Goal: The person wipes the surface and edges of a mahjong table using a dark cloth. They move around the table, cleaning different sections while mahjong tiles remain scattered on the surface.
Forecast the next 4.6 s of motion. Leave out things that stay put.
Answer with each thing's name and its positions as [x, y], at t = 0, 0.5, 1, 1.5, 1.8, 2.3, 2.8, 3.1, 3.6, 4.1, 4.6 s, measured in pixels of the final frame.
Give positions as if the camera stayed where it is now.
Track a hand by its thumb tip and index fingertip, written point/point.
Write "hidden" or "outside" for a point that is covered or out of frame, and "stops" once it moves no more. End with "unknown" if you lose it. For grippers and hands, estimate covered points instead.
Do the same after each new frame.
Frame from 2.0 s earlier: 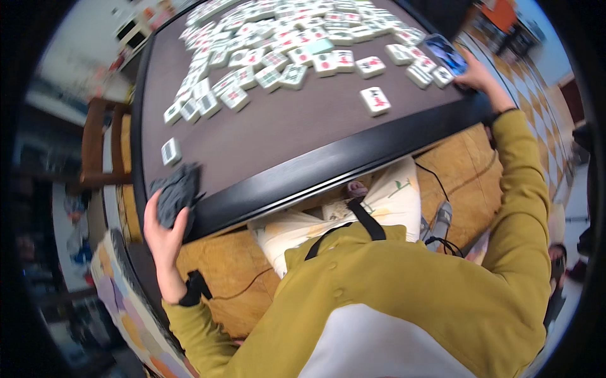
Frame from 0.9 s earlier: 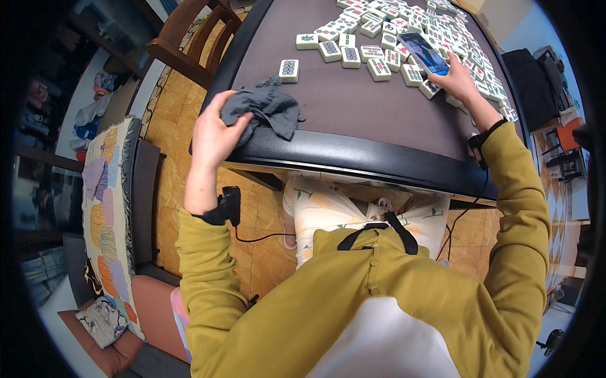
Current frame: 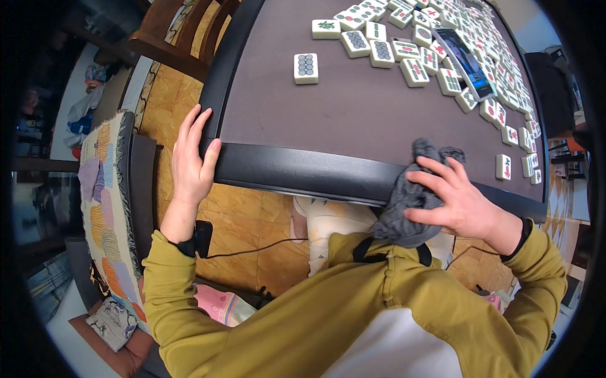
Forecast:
dark gray cloth: [417, 194] [251, 169] [262, 181] [273, 179] [275, 178] [273, 163] [272, 182] [214, 169] [232, 136] [233, 139] [248, 135]
wooden chair with cushioned seat: [189, 33] [189, 33] [189, 33] [189, 33] [189, 33] [189, 33] [189, 33] [189, 33] [189, 33] [209, 19] [230, 37]
left hand: [218, 139]/[207, 110] [195, 137]/[200, 112] [208, 150]/[211, 130] [226, 142]/[222, 121] [216, 231]/[215, 214] [195, 290]/[197, 284] [140, 210]/[146, 207] [123, 186]/[128, 182] [128, 64]/[144, 64] [168, 9]/[192, 18] [189, 11]/[199, 19]
right hand: [435, 215]/[407, 217] [261, 194]/[237, 189] [267, 208]/[239, 201] [309, 203]/[256, 192] [308, 194]/[260, 189] [283, 200]/[253, 194] [279, 214]/[248, 192] [207, 199]/[199, 158] [222, 166]/[225, 120] [218, 167]/[229, 121] [230, 153]/[251, 119]

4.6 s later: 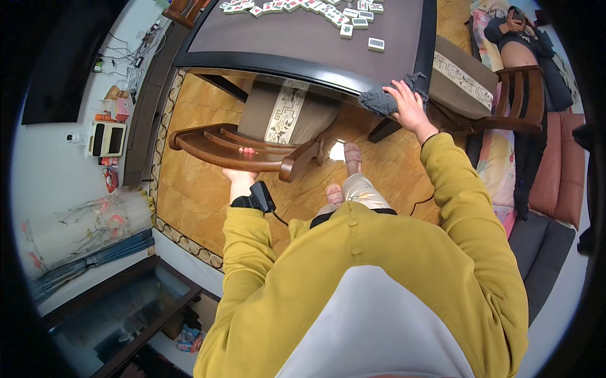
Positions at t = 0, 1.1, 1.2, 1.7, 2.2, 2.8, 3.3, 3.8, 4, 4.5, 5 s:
dark gray cloth: [392, 96] [395, 95] [396, 95] [393, 104] [388, 94] [391, 96] [400, 84] [235, 48] [214, 49] [339, 81] [229, 49]
wooden chair with cushioned seat: [263, 132] [261, 214] [257, 205] [257, 205] [257, 205] hidden hidden hidden hidden hidden hidden
left hand: [221, 160]/[238, 149] [214, 278]/[229, 266] [218, 291]/[235, 280] [337, 254]/[340, 251] [321, 152]/[319, 151] [223, 68]/[227, 52] [232, 50]/[226, 34] [212, 58]/[212, 45] [194, 49]/[196, 43] [327, 97]/[335, 69] [218, 54]/[215, 37]
right hand: [396, 115]/[385, 90] [401, 112]/[390, 86] [403, 114]/[390, 88] [399, 124]/[384, 98] [393, 106]/[389, 81] [382, 110]/[396, 94] [390, 96]/[405, 87] [215, 72]/[216, 53] [200, 70]/[200, 53] [333, 103]/[330, 80] [271, 73]/[263, 54]

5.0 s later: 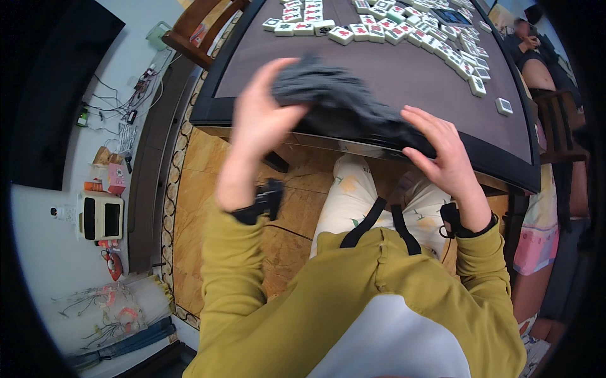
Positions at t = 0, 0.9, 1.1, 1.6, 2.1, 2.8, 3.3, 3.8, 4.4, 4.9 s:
dark gray cloth: [331, 94] [230, 62] [228, 58] [283, 117] [449, 129] [403, 86] [253, 75] [475, 117] [311, 84] [515, 161]
left hand: [307, 103]/[298, 65] [228, 55]/[216, 49] [222, 59]/[217, 53] [277, 136]/[265, 108] [450, 123]/[419, 81] [236, 77]/[229, 71] [229, 75]/[217, 68] [235, 75]/[227, 70] [232, 75]/[227, 74] [225, 72]/[221, 75]
right hand: [415, 150]/[411, 115] [425, 139]/[423, 118] [424, 137]/[422, 117] [413, 139]/[421, 109] [442, 146]/[475, 100] [399, 92]/[404, 54] [266, 84]/[254, 56] [478, 126]/[477, 91] [329, 94]/[315, 62] [531, 160]/[519, 147]

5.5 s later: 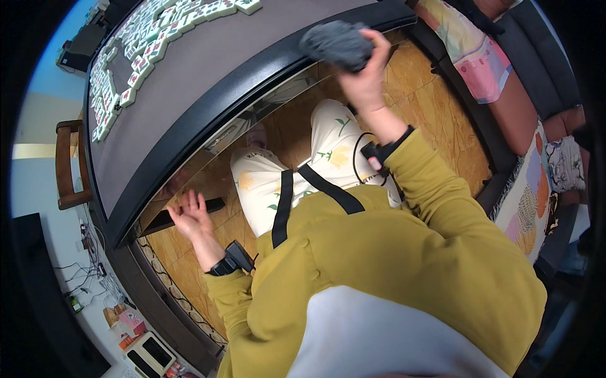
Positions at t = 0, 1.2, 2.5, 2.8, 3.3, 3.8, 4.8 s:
dark gray cloth: [337, 45] [223, 209] [316, 108] [335, 100] [322, 109] [207, 179] [167, 229]
black cup-holder drawer with metallic front: [169, 194] [169, 194] [169, 194] [169, 194] [156, 218] [161, 221] [161, 221]
left hand: [163, 207]/[171, 199] [189, 218]/[202, 189] [147, 213]/[153, 217] [135, 215]/[145, 212] [151, 229]/[153, 218] [211, 237]/[186, 219] [179, 229]/[165, 222]
right hand: [327, 62]/[358, 33] [234, 211]/[200, 184] [353, 92]/[321, 91] [362, 86]/[334, 85] [351, 96]/[321, 94] [233, 199]/[200, 158] [193, 120]/[181, 110]

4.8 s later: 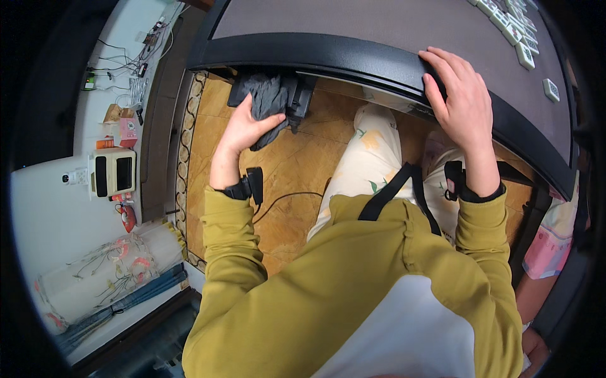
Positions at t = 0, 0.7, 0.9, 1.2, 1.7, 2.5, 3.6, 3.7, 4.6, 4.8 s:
dark gray cloth: [267, 104] [260, 96] [257, 127] [240, 99] [245, 123] [260, 131] [299, 139] [379, 140] [548, 221] [531, 212]
black cup-holder drawer with metallic front: [275, 94] [275, 94] [275, 94] [275, 94] [275, 94] [275, 94] [275, 94] [275, 94] [244, 81] [279, 73]
left hand: [282, 117]/[270, 95] [264, 121]/[261, 104] [257, 144]/[243, 126] [238, 88]/[228, 83] [247, 117]/[233, 116] [272, 133]/[248, 120] [286, 160]/[289, 118] [381, 176]/[369, 113] [199, 89]/[228, 79] [211, 67]/[228, 62]
right hand: [429, 74]/[427, 53] [426, 77]/[426, 55] [427, 80]/[426, 59] [430, 79]/[429, 59] [426, 76]/[427, 56] [422, 74]/[424, 56] [359, 205]/[387, 89] [386, 196]/[403, 90] [560, 231]/[561, 215] [534, 206]/[541, 206]

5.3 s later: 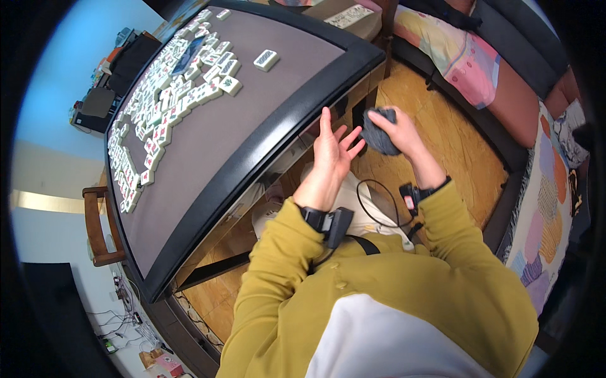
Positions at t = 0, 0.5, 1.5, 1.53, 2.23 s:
dark gray cloth: [381, 131] [399, 142] [361, 124] [358, 124] [377, 133]
left hand: [325, 107]/[327, 126] [320, 106]/[326, 114] [325, 103]/[331, 107] [325, 103]/[331, 107] [357, 153]/[358, 147]
right hand: [371, 115]/[376, 118] [391, 134]/[395, 130] [342, 90]/[337, 109] [342, 91]/[337, 108] [366, 115]/[361, 115]

